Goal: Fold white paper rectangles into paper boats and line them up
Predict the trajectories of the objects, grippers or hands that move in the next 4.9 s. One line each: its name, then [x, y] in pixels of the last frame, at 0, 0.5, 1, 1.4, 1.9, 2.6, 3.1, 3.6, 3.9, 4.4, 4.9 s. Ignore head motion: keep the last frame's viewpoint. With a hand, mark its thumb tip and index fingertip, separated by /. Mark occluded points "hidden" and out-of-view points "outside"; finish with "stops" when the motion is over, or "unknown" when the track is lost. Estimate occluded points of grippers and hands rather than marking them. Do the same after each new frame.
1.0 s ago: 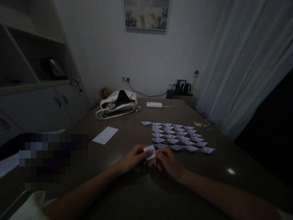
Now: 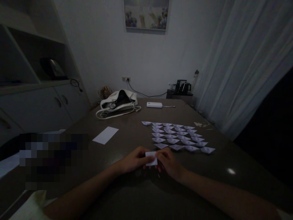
small folded white paper: [152, 158] [151, 158] [153, 154] [152, 159] [153, 161] [153, 161] [153, 161] [154, 160] [153, 155] [149, 154] [150, 150]
left hand: [156, 158]/[154, 166] [156, 153]/[151, 161] [155, 151]/[152, 159] [154, 154]/[153, 161] [156, 156]/[154, 165] [156, 154]/[152, 163] [155, 156]/[153, 164] [156, 154]/[151, 162] [155, 152]/[152, 157] [153, 148]/[148, 155] [154, 148]/[152, 156]
right hand: [154, 153]/[156, 165] [153, 150]/[155, 164] [155, 147]/[157, 160] [151, 153]/[153, 164] [151, 154]/[153, 165] [152, 153]/[153, 163] [152, 152]/[152, 162] [153, 151]/[154, 160] [155, 149]/[156, 158] [152, 154]/[155, 166] [153, 150]/[154, 161]

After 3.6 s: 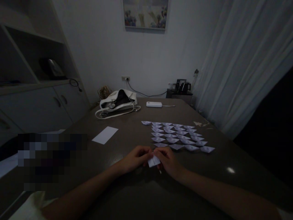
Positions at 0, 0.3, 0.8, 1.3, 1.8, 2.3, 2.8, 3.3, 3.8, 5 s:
small folded white paper: [154, 159] [152, 155] [149, 154] [150, 150] [152, 154] [153, 158] [153, 151] [151, 147] [154, 146] [151, 148]
left hand: [156, 154]/[151, 162] [155, 151]/[152, 157] [153, 148]/[148, 155] [153, 148]/[151, 155] [155, 152]/[153, 160] [155, 155]/[154, 163] [154, 150]/[150, 154] [150, 149]/[150, 149] [153, 150]/[153, 146] [151, 148]/[149, 145]
right hand: [153, 150]/[154, 159] [154, 148]/[156, 158] [152, 153]/[155, 165] [153, 150]/[154, 161] [153, 150]/[154, 160] [153, 151]/[155, 162] [156, 146]/[156, 159] [155, 146]/[152, 146] [157, 146]/[154, 145] [152, 151]/[153, 144]

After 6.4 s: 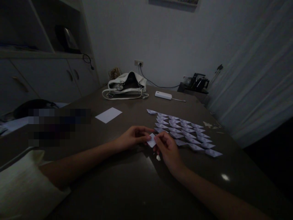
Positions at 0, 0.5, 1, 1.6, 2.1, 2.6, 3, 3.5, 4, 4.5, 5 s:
left hand: [152, 139]/[155, 133] [150, 138]/[154, 134] [150, 137]/[153, 134] [149, 134]/[147, 139] [149, 135]/[148, 139] [150, 135]/[146, 142] [150, 135]/[145, 143] [150, 135]/[145, 144] [150, 137]/[145, 144] [152, 141]/[148, 145] [151, 138]/[145, 143]

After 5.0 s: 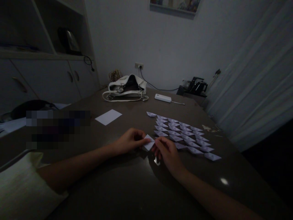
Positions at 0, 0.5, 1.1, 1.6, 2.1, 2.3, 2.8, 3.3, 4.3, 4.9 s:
small folded white paper: [149, 143] [149, 145] [149, 146] [150, 149] [148, 152] [147, 151] [149, 148] [150, 146] [152, 144] [152, 144]
left hand: [151, 141]/[145, 145] [152, 143]/[146, 148] [153, 146]/[147, 149] [153, 148]/[147, 151] [150, 152]/[149, 151] [150, 152]/[148, 152] [151, 149]/[148, 150] [152, 146]/[149, 147] [149, 141]/[146, 143] [149, 138]/[145, 145]
right hand: [155, 139]/[154, 146] [153, 142]/[154, 148] [153, 143]/[155, 150] [152, 147]/[155, 155] [150, 149]/[153, 157] [149, 150]/[153, 157] [151, 146]/[154, 153] [153, 144]/[156, 151] [155, 142]/[158, 149] [155, 142]/[158, 149]

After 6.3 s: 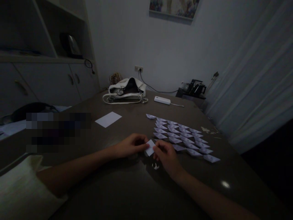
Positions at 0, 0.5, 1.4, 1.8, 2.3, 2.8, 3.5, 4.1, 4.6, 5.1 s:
left hand: [151, 146]/[149, 150] [151, 149]/[148, 152] [150, 144]/[145, 147] [150, 143]/[145, 146] [151, 145]/[146, 147] [150, 144]/[145, 145] [148, 142]/[144, 144] [147, 143]/[144, 145] [149, 143]/[145, 145] [150, 144]/[146, 146]
right hand: [152, 146]/[156, 153] [150, 148]/[153, 156] [155, 143]/[156, 152] [155, 142]/[155, 152] [153, 144]/[154, 154] [155, 143]/[156, 153] [157, 142]/[157, 151] [156, 142]/[156, 152] stops

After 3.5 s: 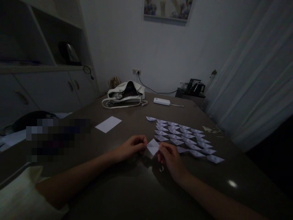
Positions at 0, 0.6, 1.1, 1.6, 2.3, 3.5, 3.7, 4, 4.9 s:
small folded white paper: [153, 147] [153, 147] [152, 148] [152, 149] [152, 151] [149, 153] stops
left hand: [148, 146]/[145, 148] [148, 147]/[145, 149] [149, 147]/[146, 149] [151, 148]/[147, 150] [151, 151]/[148, 152] [152, 152]/[148, 154] [153, 154]/[148, 156] [152, 152]/[147, 153] [152, 153]/[151, 155]
right hand: [158, 145]/[158, 155] [157, 145]/[158, 155] [157, 146]/[157, 156] [156, 147]/[157, 157] [156, 148]/[158, 158] [152, 150]/[155, 158] stops

